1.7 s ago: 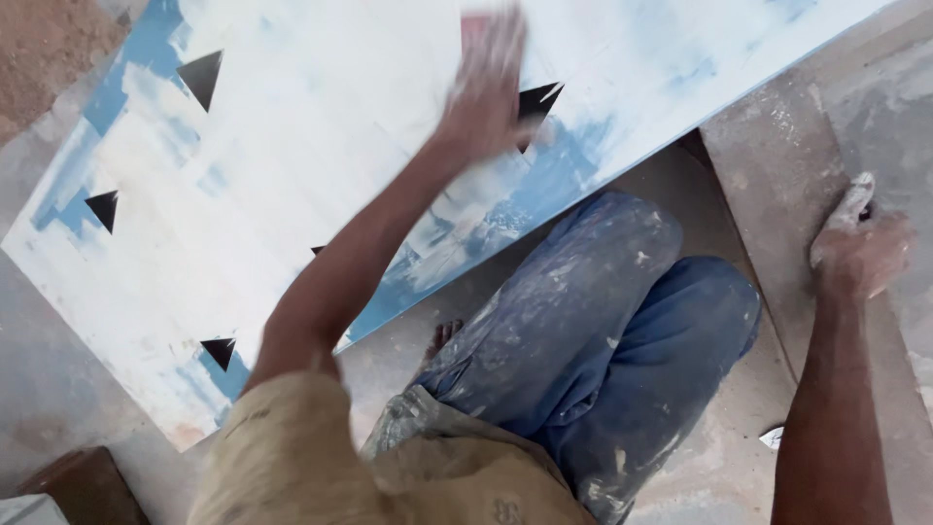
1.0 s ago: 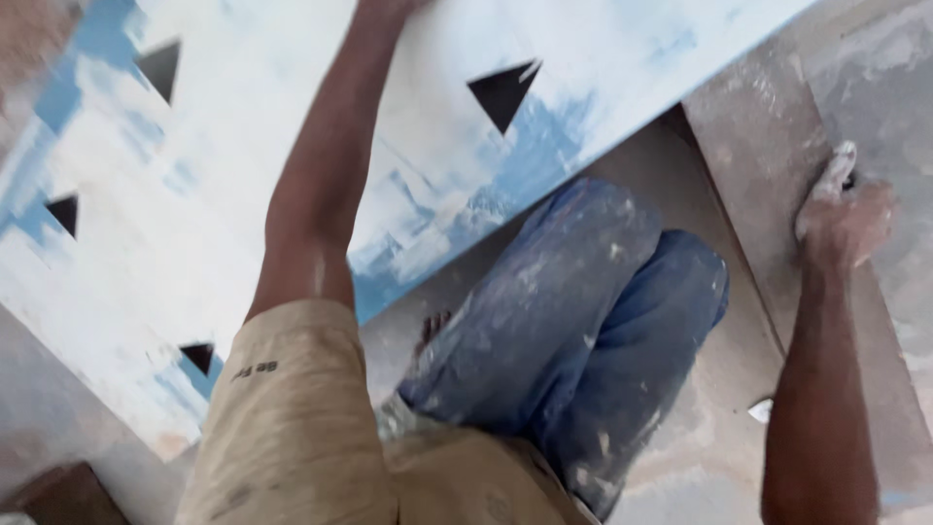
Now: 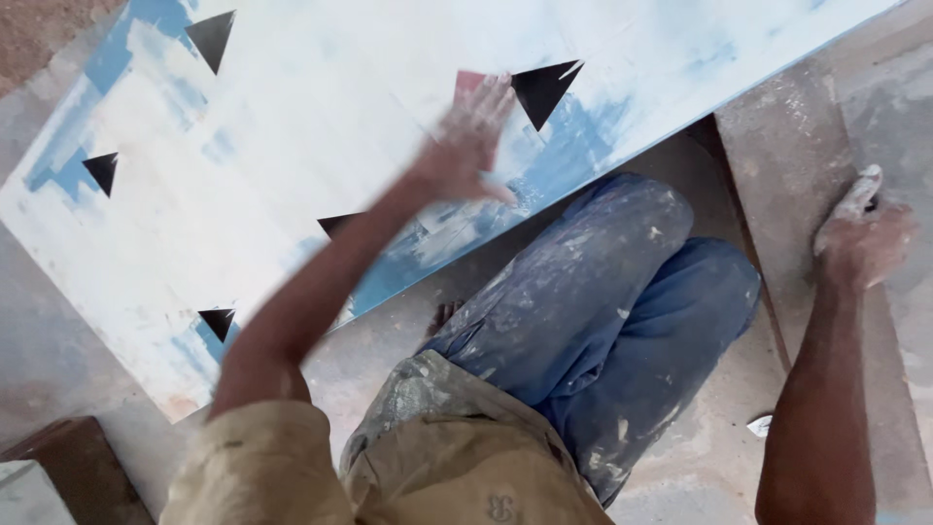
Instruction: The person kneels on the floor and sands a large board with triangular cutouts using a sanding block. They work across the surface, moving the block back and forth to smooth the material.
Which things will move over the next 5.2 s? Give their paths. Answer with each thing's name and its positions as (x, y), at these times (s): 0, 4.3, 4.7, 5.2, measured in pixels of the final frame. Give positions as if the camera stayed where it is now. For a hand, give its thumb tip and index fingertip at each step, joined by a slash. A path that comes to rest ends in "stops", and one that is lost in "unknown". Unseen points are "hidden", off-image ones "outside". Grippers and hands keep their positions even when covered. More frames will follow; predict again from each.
right hand: (880, 172)/(880, 204) (924, 187)/(931, 221) outside/(928, 211) outside

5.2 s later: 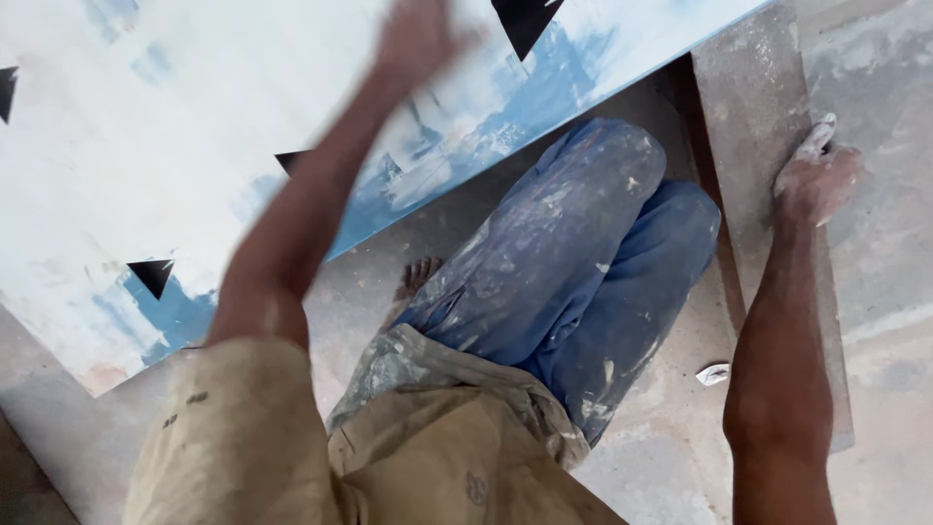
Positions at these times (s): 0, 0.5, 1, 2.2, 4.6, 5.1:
reddish sandpaper block: hidden (493, 49) hidden (459, 28) hidden hidden
left hand: (486, 53)/outside (501, 43)/(498, 20) (505, 43)/(480, 23) (506, 112)/outside unknown
right hand: (834, 104)/(830, 147) (841, 92)/(839, 136) (842, 87)/(834, 132) (841, 78)/(832, 121) (844, 68)/(843, 111) (847, 66)/(842, 108)

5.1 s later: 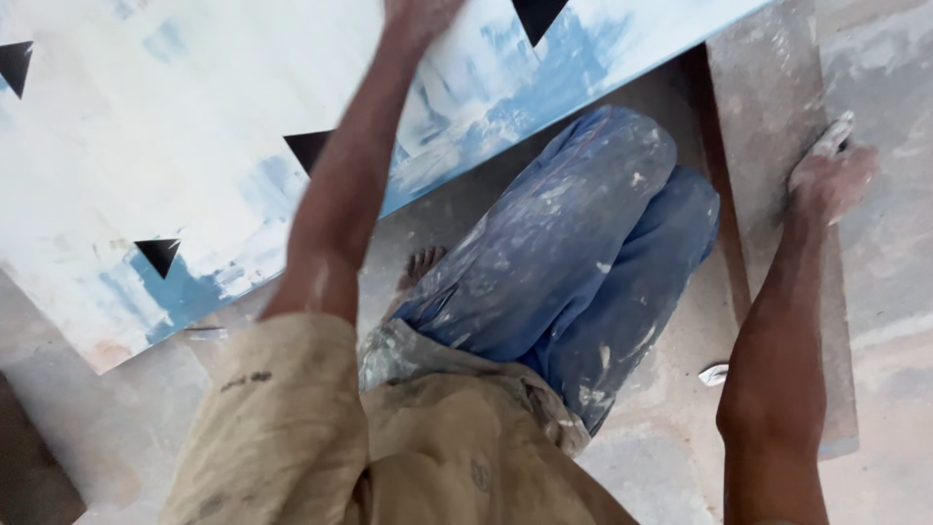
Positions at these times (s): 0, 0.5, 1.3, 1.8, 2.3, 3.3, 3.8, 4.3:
reddish sandpaper block: hidden hidden (411, 1) outside (429, 41) (420, 4) (431, 5) (434, 54)
left hand: outside (515, 70)/outside (463, 86)/outside (457, 122)/(446, 5) (453, 136)/(439, 12) (468, 126)/outside (500, 123)/outside (508, 130)/(462, 12)
right hand: (859, 92)/(854, 133) (862, 92)/(855, 127) (872, 90)/(869, 129) (877, 93)/(880, 130) (878, 87)/(869, 127) (885, 78)/(877, 118) (887, 75)/(885, 115) (886, 74)/(877, 116)

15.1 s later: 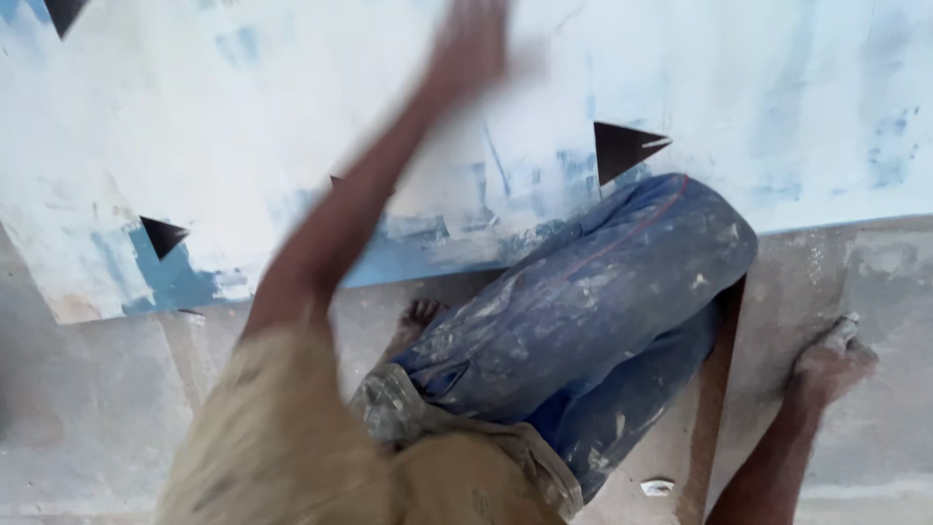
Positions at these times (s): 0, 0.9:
left hand: (550, 132)/(514, 19) (489, 119)/(520, 79)
right hand: (849, 322)/(829, 337) (856, 309)/(842, 320)

